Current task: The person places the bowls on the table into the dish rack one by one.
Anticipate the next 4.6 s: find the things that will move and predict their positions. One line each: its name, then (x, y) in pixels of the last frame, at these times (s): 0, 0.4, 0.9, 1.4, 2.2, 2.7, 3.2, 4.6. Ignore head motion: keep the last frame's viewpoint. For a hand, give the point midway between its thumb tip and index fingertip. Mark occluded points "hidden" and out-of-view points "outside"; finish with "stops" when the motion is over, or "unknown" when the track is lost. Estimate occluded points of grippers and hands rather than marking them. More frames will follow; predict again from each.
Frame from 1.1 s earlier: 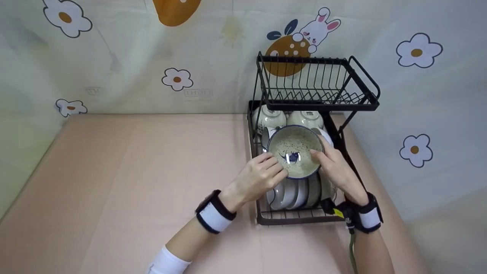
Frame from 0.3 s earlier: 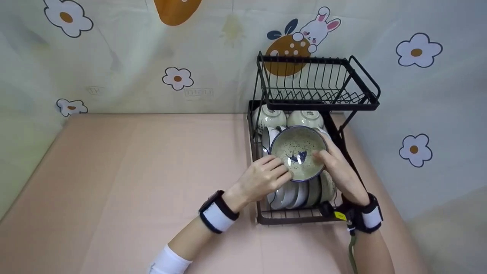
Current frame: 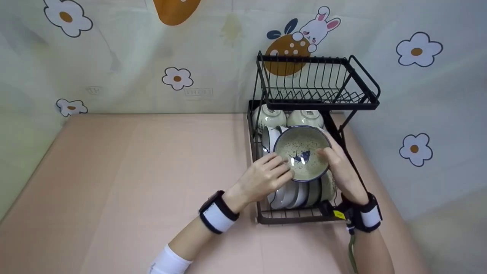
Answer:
speckled beige bowl with blue rim: (303, 154) (317, 149) (327, 146) (339, 145) (351, 151) (351, 158) (345, 167) (337, 177)
left hand: (286, 173) (278, 162) (255, 170) stops
right hand: (314, 140) (330, 137) (341, 134) (355, 132) (363, 135) (356, 142) (338, 149) (323, 159)

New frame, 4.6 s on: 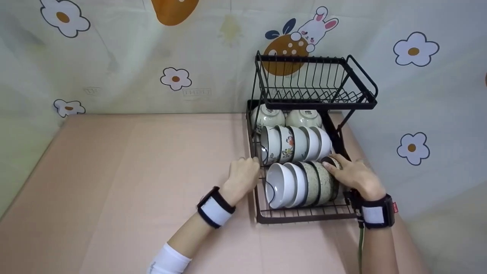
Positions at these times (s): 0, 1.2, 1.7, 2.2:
right hand: (322, 159) (320, 162) (325, 161) (316, 151)

